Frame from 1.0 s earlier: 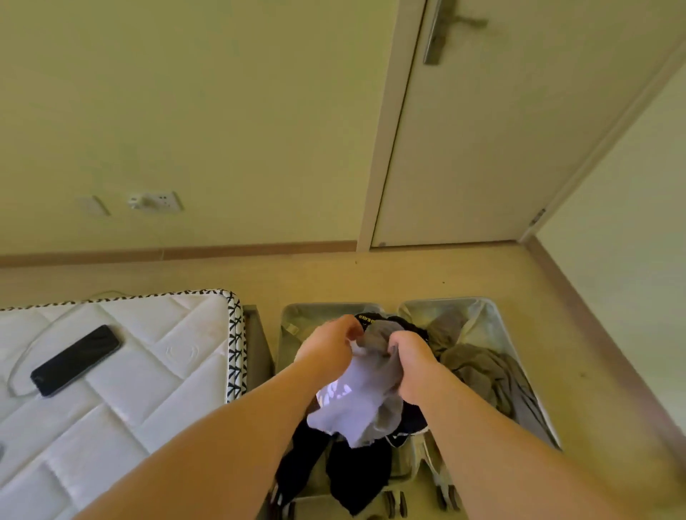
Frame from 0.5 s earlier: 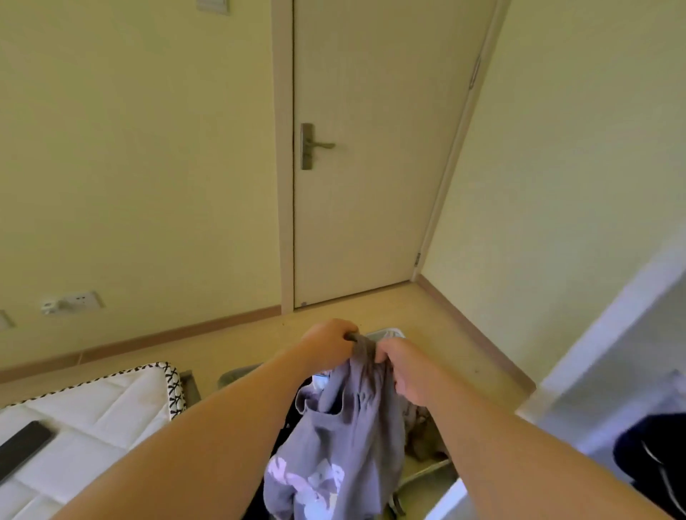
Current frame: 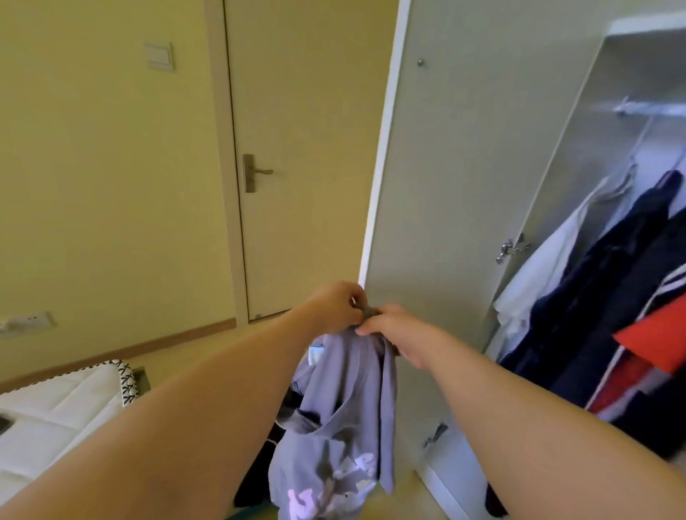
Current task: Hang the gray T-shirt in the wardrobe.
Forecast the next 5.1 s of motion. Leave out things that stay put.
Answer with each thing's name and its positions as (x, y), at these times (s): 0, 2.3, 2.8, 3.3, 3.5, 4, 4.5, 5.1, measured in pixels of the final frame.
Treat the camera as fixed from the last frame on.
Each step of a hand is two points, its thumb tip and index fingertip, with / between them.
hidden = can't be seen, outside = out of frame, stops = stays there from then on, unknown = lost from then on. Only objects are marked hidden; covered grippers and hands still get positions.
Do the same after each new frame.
gray printed T-shirt: (334, 429) outside outside outside outside (674, 380) (575, 363) (485, 346)
left hand: (361, 313)/(366, 314) outside outside outside outside outside unknown
right hand: (356, 335)/(354, 328) outside outside outside outside outside outside outside

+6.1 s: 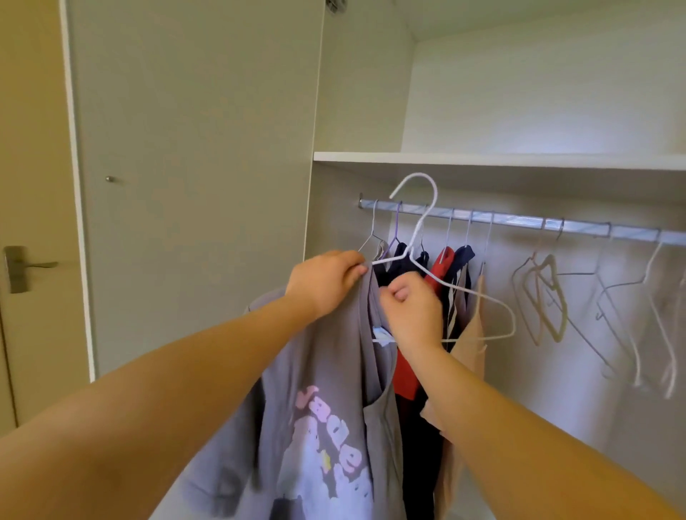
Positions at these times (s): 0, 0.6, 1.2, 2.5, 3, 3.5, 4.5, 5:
gray printed T-shirt: (316, 407) (285, 404) (288, 394) (292, 411) (295, 403) (296, 406) (327, 420) (368, 426)
white wire hanger: (397, 295) (369, 277) (350, 257) (300, 287) (298, 293) (293, 316) (357, 320) (405, 330)
left hand: (362, 260)/(361, 260) (327, 245)/(327, 248) (298, 220)/(299, 221) (252, 260)/(240, 264) (249, 274)/(237, 271) (241, 293)/(247, 281) (292, 289)/(283, 297) (342, 301)/(346, 306)
right hand: (382, 291)/(387, 290) (332, 345)/(333, 344) (376, 413)/(385, 407) (441, 339)/(440, 350) (442, 328)/(440, 336) (437, 328)/(435, 338) (398, 315)/(405, 321) (427, 317)/(433, 339)

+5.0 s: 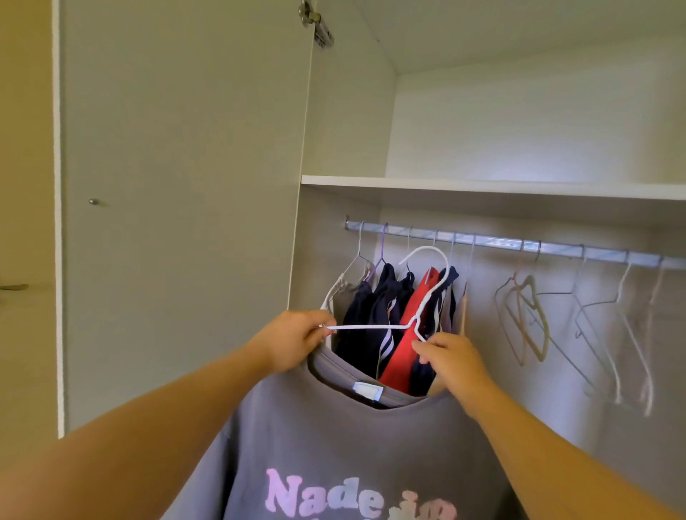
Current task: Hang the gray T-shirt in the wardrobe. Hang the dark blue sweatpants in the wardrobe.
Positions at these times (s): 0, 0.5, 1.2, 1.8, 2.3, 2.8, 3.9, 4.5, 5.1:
gray printed T-shirt: (359, 456) (450, 485) outside (514, 421) (496, 333) (495, 350) (484, 414) hidden hidden
white wire hanger: (394, 354) (491, 388) (590, 442) (525, 342) (495, 271) (493, 285) (497, 310) hidden hidden
left hand: (331, 324)/(335, 330) (414, 347)/(421, 346) (459, 358)/(465, 363) (468, 325)/(470, 328) (458, 275)/(459, 281) (468, 281)/(471, 284) (354, 419)/(361, 421) outside outside
right hand: (416, 340)/(422, 362) (514, 384)/(530, 399) (603, 452)/(606, 455) (513, 347)/(509, 346) (492, 266)/(490, 268) (503, 286)/(501, 286) (390, 416)/(379, 414) outside outside

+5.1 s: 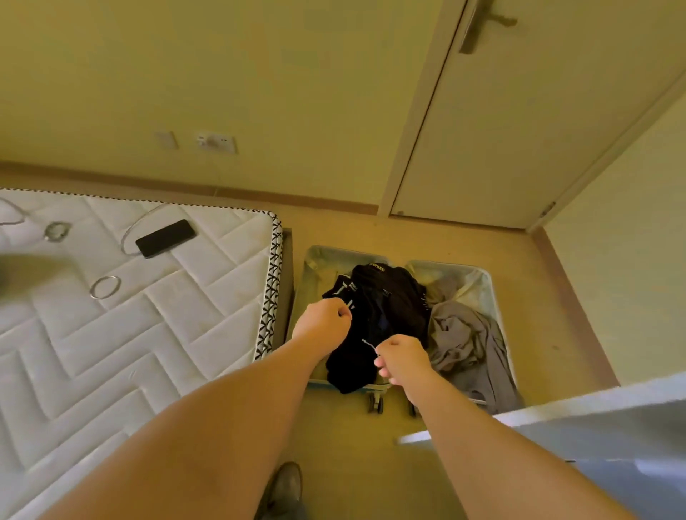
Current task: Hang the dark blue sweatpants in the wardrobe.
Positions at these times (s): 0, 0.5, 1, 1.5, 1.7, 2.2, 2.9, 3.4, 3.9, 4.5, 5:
dark blue sweatpants with white stripes: (364, 311) (364, 311) (364, 311) (364, 311) (364, 311) (364, 310) (373, 289) (380, 225) (453, 164) outside outside
left hand: (342, 313)/(352, 320) (328, 267)/(335, 273) (344, 270)/(349, 276) (350, 308)/(354, 312) (352, 323)/(355, 327) (358, 312)/(375, 291) (359, 281)/(363, 276) (388, 182)/(389, 181) (515, 22)/(511, 23) outside unknown
right hand: (384, 349)/(377, 352) (369, 289)/(362, 293) (380, 288)/(376, 292) (368, 318)/(367, 312) (361, 319)/(365, 312) (365, 323)/(367, 319) (380, 292)/(384, 285) (426, 213)/(428, 207) (587, 69)/(593, 65) outside unknown

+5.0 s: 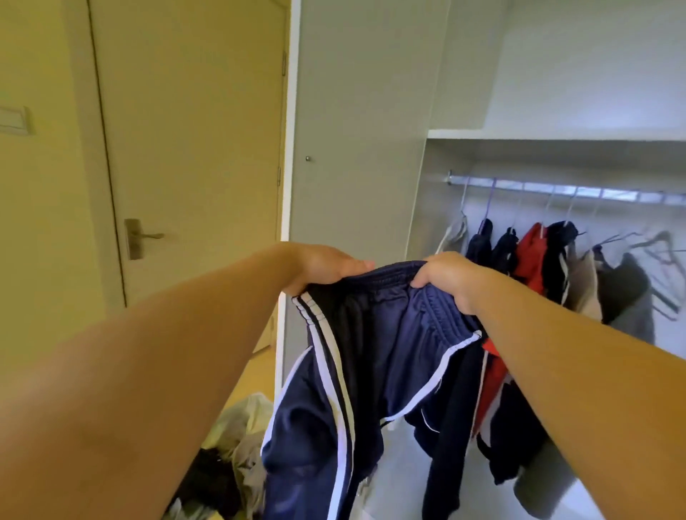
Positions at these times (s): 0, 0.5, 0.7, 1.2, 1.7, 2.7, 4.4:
dark blue sweatpants with white stripes: (348, 375) (473, 414) (498, 414) (552, 420) (602, 402) (594, 316) (633, 432)
pink wire hanger: hidden (660, 257) (660, 257) (660, 257) (660, 257) (647, 255) outside
left hand: (371, 265)/(358, 294) (462, 292)/(460, 312) (472, 282)/(476, 311) (481, 287)/(495, 302) (586, 280)/(597, 284) (610, 247)/(590, 256) (651, 293)/(623, 285)
right hand: (405, 287)/(407, 281) (541, 314)/(540, 307) (563, 310)/(561, 308) (638, 337)/(626, 332) outside/(680, 333) (656, 264)/(649, 265) outside

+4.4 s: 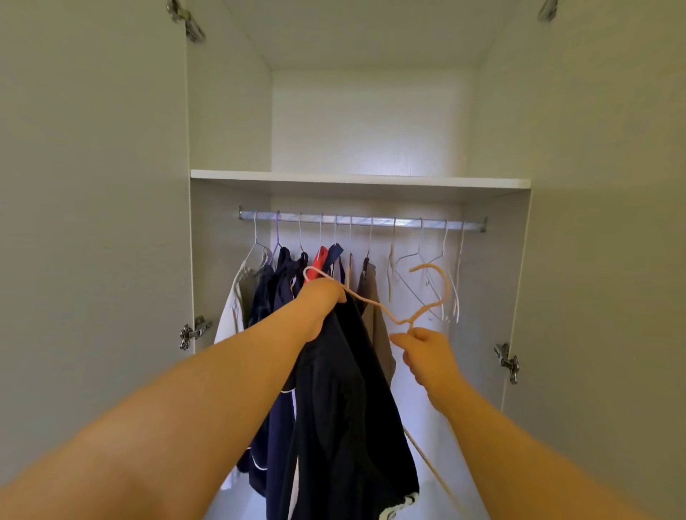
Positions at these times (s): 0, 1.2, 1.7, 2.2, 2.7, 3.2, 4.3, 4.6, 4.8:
dark blue sweatpants with white stripes: (343, 413) (267, 427) (284, 434) (305, 423) (288, 416) (265, 430) (289, 436) (310, 442) (333, 456)
pink wire hanger: (391, 359) (373, 380) (345, 360) (350, 296) (340, 276) (323, 295) (294, 319) (309, 321) (329, 341)
left hand: (342, 299)/(334, 295) (306, 283)/(298, 289) (337, 307)/(304, 323) (316, 258)/(311, 271) (302, 243)/(302, 261) (278, 249)/(265, 256) (265, 277)/(239, 284) (279, 283)/(257, 290) (299, 305)/(288, 305)
right hand: (393, 336)/(407, 351) (392, 337)/(395, 356) (357, 296)/(362, 321) (305, 344)/(308, 322) (309, 358)/(320, 334) (346, 419)/(342, 406) (399, 343)/(386, 334) (354, 327)/(364, 338) (357, 313)/(373, 347)

